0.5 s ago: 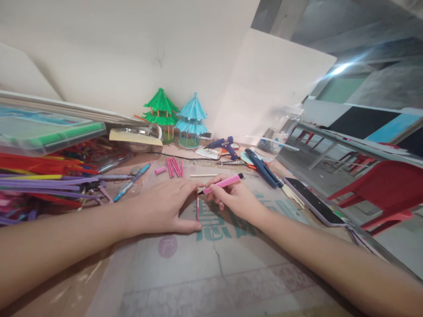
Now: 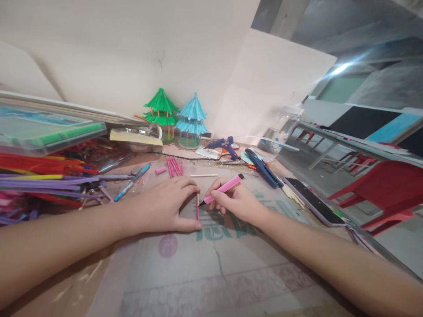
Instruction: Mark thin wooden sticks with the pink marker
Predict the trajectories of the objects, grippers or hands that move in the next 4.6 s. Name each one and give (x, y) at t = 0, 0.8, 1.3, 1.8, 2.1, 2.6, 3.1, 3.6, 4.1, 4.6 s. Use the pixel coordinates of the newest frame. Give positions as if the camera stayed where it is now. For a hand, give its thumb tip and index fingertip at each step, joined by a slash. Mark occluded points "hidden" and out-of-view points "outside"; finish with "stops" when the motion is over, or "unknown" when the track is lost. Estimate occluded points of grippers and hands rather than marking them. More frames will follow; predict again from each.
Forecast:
right hand: (206, 195)/(208, 197) (206, 195)/(207, 197) (206, 191)/(207, 194) (207, 187)/(208, 188) (207, 190)/(206, 193) (206, 195)/(207, 198) (206, 195)/(207, 196) (207, 188)/(207, 190) stops

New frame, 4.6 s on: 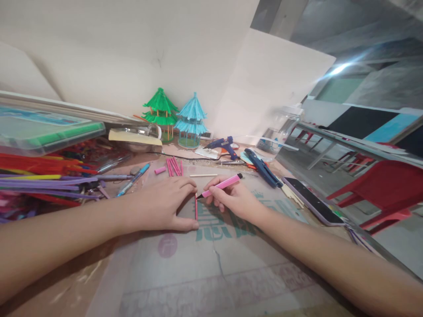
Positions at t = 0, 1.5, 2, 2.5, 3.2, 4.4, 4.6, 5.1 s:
left hand: (196, 225)/(194, 199) (196, 224)/(195, 199) (194, 224)/(197, 194) (203, 223)/(199, 217) (192, 219)/(194, 219) stops

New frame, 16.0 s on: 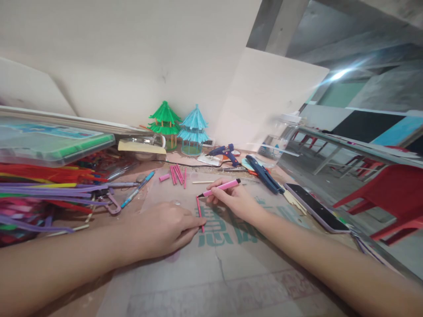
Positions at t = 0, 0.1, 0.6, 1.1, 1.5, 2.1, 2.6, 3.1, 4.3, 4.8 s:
pink marker: (220, 188) (219, 187) (220, 187) (220, 187) (221, 187) (220, 187) (219, 188) (219, 188) (228, 183) (223, 187)
pink-colored wooden stick: (200, 214) (200, 214) (200, 214) (200, 214) (200, 213) (199, 213) (199, 214) (199, 213) (187, 195) (183, 179)
left hand: (195, 227)/(203, 228) (195, 226)/(203, 228) (195, 227)/(203, 228) (195, 226)/(203, 227) (195, 226)/(203, 228) (194, 228)/(201, 228) (194, 227)/(201, 229) (193, 227)/(203, 227) (185, 205)/(190, 182) (186, 188)/(192, 168)
right hand: (206, 189)/(209, 191) (207, 189)/(208, 190) (207, 189)/(209, 191) (207, 188)/(209, 192) (207, 188)/(209, 192) (207, 188)/(209, 192) (207, 190)/(207, 190) (208, 189)/(208, 191) (216, 179)/(208, 179) (211, 183)/(202, 182)

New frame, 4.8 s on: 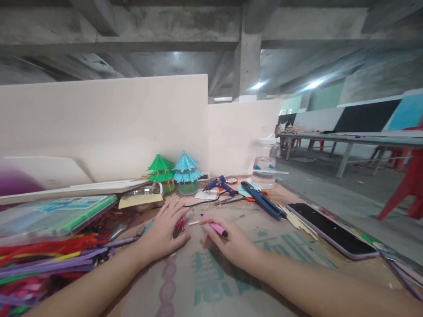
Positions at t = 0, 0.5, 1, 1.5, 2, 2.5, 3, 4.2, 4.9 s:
pink marker: (217, 228) (215, 230) (220, 221) (220, 222) (214, 227) (219, 218) (212, 227) (213, 231) (217, 225)
plain wooden stick: (199, 222) (199, 222) (200, 222) (205, 239) (207, 251) (208, 247) (206, 267) (204, 267) (203, 263)
left hand: (187, 233)/(190, 211) (183, 221)/(188, 208) (181, 213)/(183, 210) (201, 268)/(205, 257) (197, 294)/(212, 275) (194, 289)/(211, 268) (199, 288)/(215, 261) (200, 280)/(209, 268) (202, 277)/(211, 268)
right hand: (204, 227)/(197, 227) (204, 230)/(196, 229) (210, 221)/(203, 219) (209, 223)/(202, 218) (205, 233)/(197, 226) (212, 227)/(208, 213) (204, 241)/(197, 225) (201, 233)/(198, 236) (207, 226)/(210, 231)

